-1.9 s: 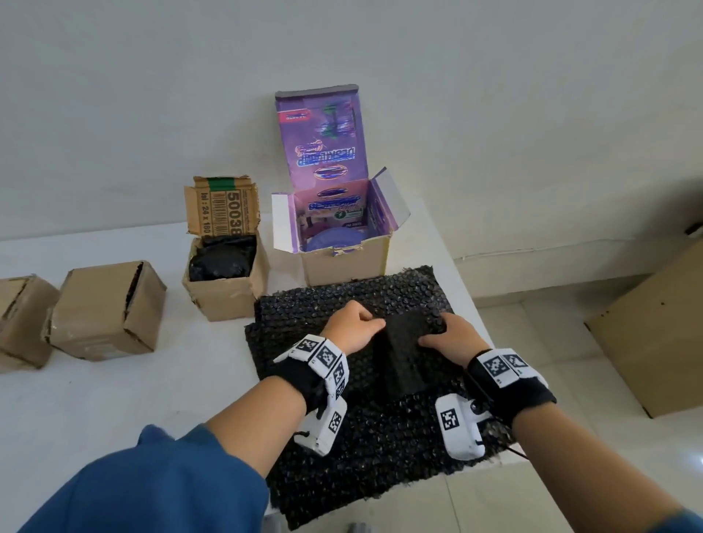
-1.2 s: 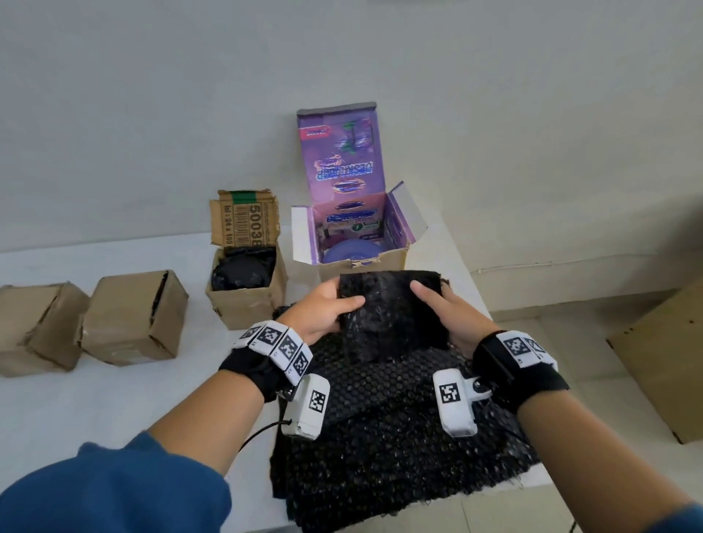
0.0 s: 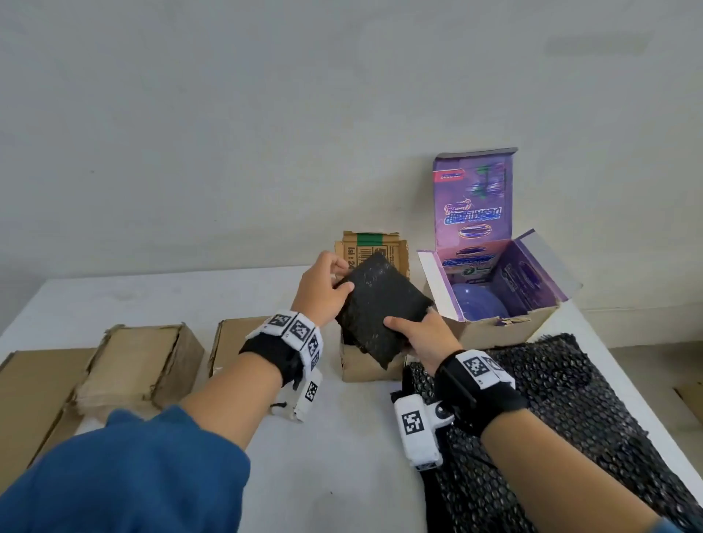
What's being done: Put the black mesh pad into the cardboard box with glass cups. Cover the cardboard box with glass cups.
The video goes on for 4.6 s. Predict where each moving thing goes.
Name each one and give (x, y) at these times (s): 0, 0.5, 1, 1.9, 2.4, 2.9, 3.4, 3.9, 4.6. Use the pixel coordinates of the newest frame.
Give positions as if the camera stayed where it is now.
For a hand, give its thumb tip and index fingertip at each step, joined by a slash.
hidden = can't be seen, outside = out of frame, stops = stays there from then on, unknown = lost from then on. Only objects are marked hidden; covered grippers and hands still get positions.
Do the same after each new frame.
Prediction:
small black mesh pad: (382, 308) (386, 314) (382, 314) (391, 322) (392, 322) (389, 319) (378, 320) (372, 318) (372, 318)
small brown cardboard box with printed lid: (370, 360) (370, 360) (370, 360) (370, 360) (370, 360) (370, 360) (370, 360) (371, 338) (372, 339)
left hand: (353, 281)/(346, 266) (384, 337)/(386, 292) (358, 336)/(385, 301) (391, 341)/(395, 313) (392, 338)/(398, 308) (384, 329)/(390, 299) (362, 331)/(370, 296) (335, 240)/(348, 250) (333, 255)/(346, 262)
right hand: (380, 319)/(395, 305) (405, 328)/(412, 290) (392, 336)/(392, 324) (401, 336)/(409, 324) (404, 331)/(399, 322) (405, 324)/(402, 324) (405, 325)/(402, 323) (400, 326)/(399, 310) (410, 293)/(404, 273)

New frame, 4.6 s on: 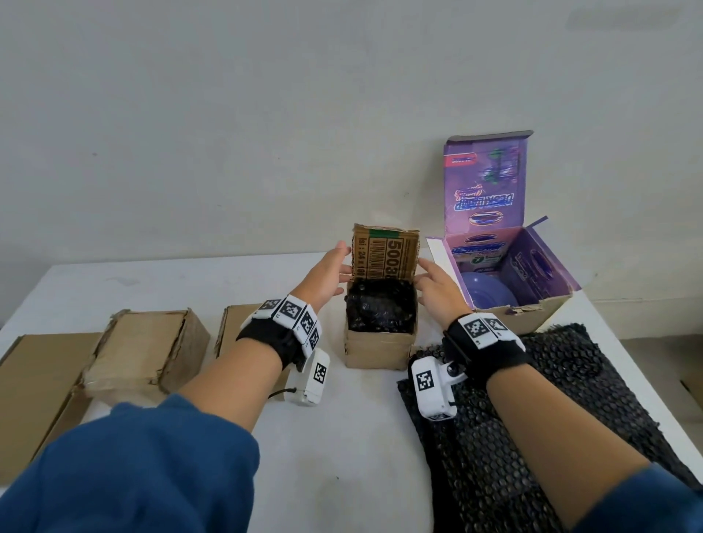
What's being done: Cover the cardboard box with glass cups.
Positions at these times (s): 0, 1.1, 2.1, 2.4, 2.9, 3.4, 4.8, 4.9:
left hand: (341, 241)/(354, 248) (357, 295)/(352, 290) (360, 317)/(364, 302) (363, 322)/(367, 304) (359, 322)/(364, 313) (361, 334)/(364, 318) stops
right hand: (419, 280)/(412, 260) (412, 302)/(414, 296) (410, 316)/(417, 314) (382, 323)/(391, 355) (385, 339)/(396, 355) (383, 339)/(390, 353) (384, 336)/(405, 292) (385, 338)/(405, 293)

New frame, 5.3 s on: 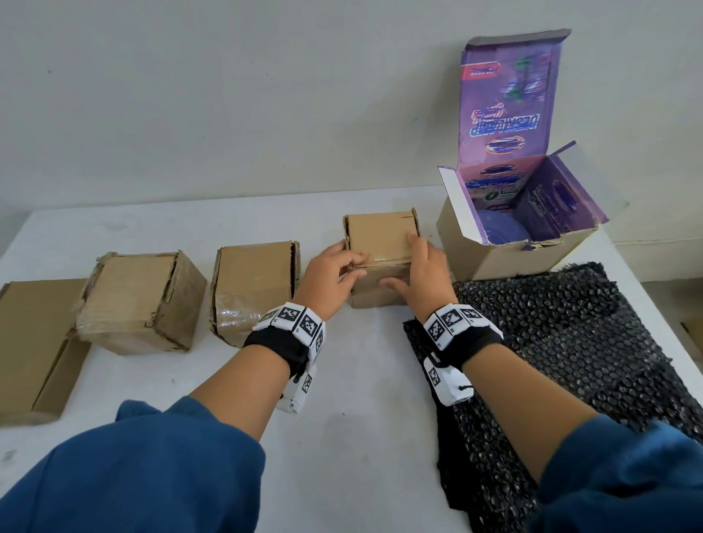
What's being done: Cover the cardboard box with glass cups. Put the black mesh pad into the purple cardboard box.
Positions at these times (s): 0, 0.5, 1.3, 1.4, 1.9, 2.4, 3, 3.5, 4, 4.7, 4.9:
small brown cardboard box with printed lid: (381, 258) (363, 259) (350, 258) stops
narrow black mesh pad: (593, 352) (593, 352) (593, 352) (593, 352) (622, 369) (679, 308) (607, 254) (546, 187) (541, 150) (470, 196) (465, 199)
left hand: (361, 270)/(364, 259) (342, 272)/(347, 257) (524, 347)/(510, 337) (538, 360)/(517, 344) (557, 344)/(549, 340) (595, 276)/(569, 264) (546, 232)/(540, 226) (507, 196)/(509, 190) (479, 188)/(472, 171) (469, 204)/(461, 186) (468, 205)/(462, 187)
right hand: (380, 280)/(410, 238) (368, 287)/(393, 241) (570, 319)/(576, 319) (585, 343)/(594, 335) (583, 325)/(581, 321) (618, 269)/(622, 256) (562, 240)/(551, 235) (526, 181)/(526, 173) (521, 156)/(531, 142) (469, 199)/(472, 195) (466, 206)/(469, 199)

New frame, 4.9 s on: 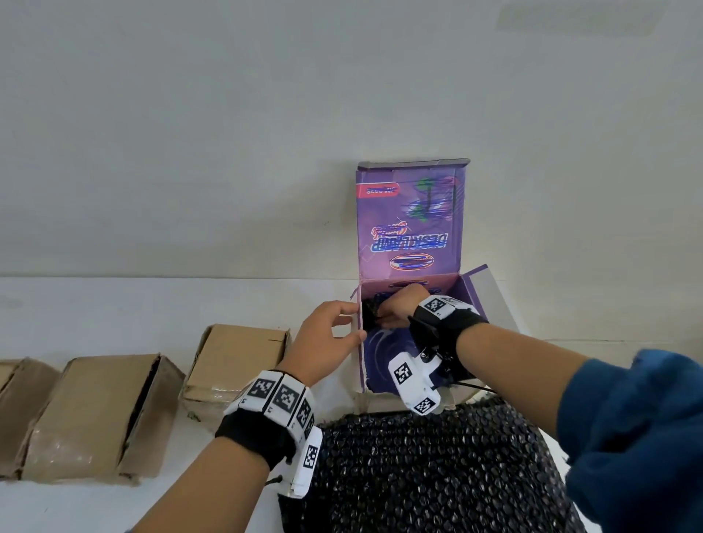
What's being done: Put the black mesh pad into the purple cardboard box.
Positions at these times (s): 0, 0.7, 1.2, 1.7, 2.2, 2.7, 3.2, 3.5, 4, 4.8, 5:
narrow black mesh pad: (371, 313) (367, 317) (364, 316) (368, 314) (372, 328) (372, 328) (372, 328) (372, 328) (372, 328) (372, 328) hidden
black mesh pad: hidden hidden hidden hidden outside outside outside outside outside (504, 487) (476, 451)
left hand: (362, 328)/(359, 306) (363, 329)/(360, 307) (362, 329)/(360, 307) (362, 326)/(359, 306) (364, 407)/(362, 405) outside outside outside outside/(436, 507) (514, 477)/(495, 461) (468, 433)/(424, 407)
right hand: (378, 316)/(380, 311) (369, 308)/(366, 309) (374, 322)/(366, 323) (378, 310)/(374, 318) (450, 415)/(444, 418) outside outside (490, 515)/(452, 527) outside/(528, 514) (526, 493)/(512, 485) (500, 459)/(481, 464)

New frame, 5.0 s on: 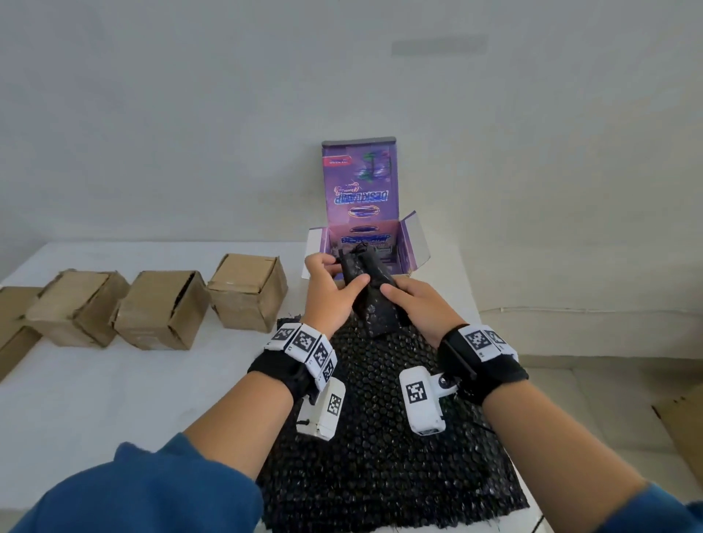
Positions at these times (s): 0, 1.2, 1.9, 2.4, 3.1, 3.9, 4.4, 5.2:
black mesh pad: (370, 288) (393, 244) (392, 253) (392, 264) (393, 264) (391, 265) (388, 258) (388, 260)
left hand: (362, 272)/(337, 258) (386, 240)/(386, 219) (382, 251)/(389, 248) (381, 266)/(378, 264) (385, 267)/(386, 264) (382, 266)/(388, 260) (390, 248)/(383, 249) (313, 377)/(302, 380)
right hand: (380, 286)/(370, 292) (401, 247)/(418, 225) (400, 247)/(417, 228) (401, 247)/(417, 229) (402, 247)/(417, 230) (402, 248)/(417, 232) (399, 243)/(420, 225) (374, 378)/(381, 375)

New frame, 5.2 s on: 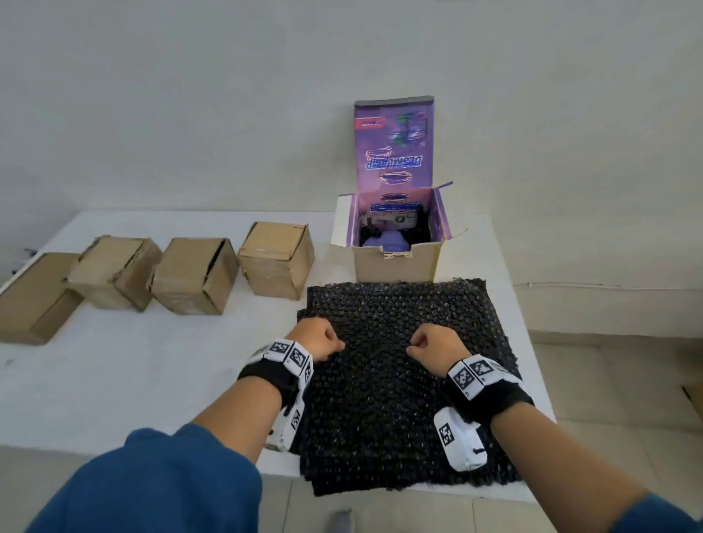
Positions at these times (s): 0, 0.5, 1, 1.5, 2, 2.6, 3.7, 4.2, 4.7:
large black mesh pad: (376, 368) (377, 381) (452, 346) (464, 338) (432, 263) (394, 218) (386, 244) (391, 234) (391, 234)
left hand: (346, 343)/(335, 346) (358, 344)/(342, 355) (427, 316)/(422, 323) (447, 323)/(446, 323) (413, 266)/(396, 238) (359, 213)/(351, 195) (363, 221)/(367, 215) (336, 266)/(331, 258) (329, 348)/(310, 341)
right hand: (407, 347)/(413, 344) (391, 369)/(407, 355) (461, 344)/(466, 338) (478, 335)/(489, 335) (457, 253)/(501, 219) (420, 199)/(439, 189) (386, 241)/(390, 232) (406, 273)/(406, 276) (404, 352)/(409, 338)

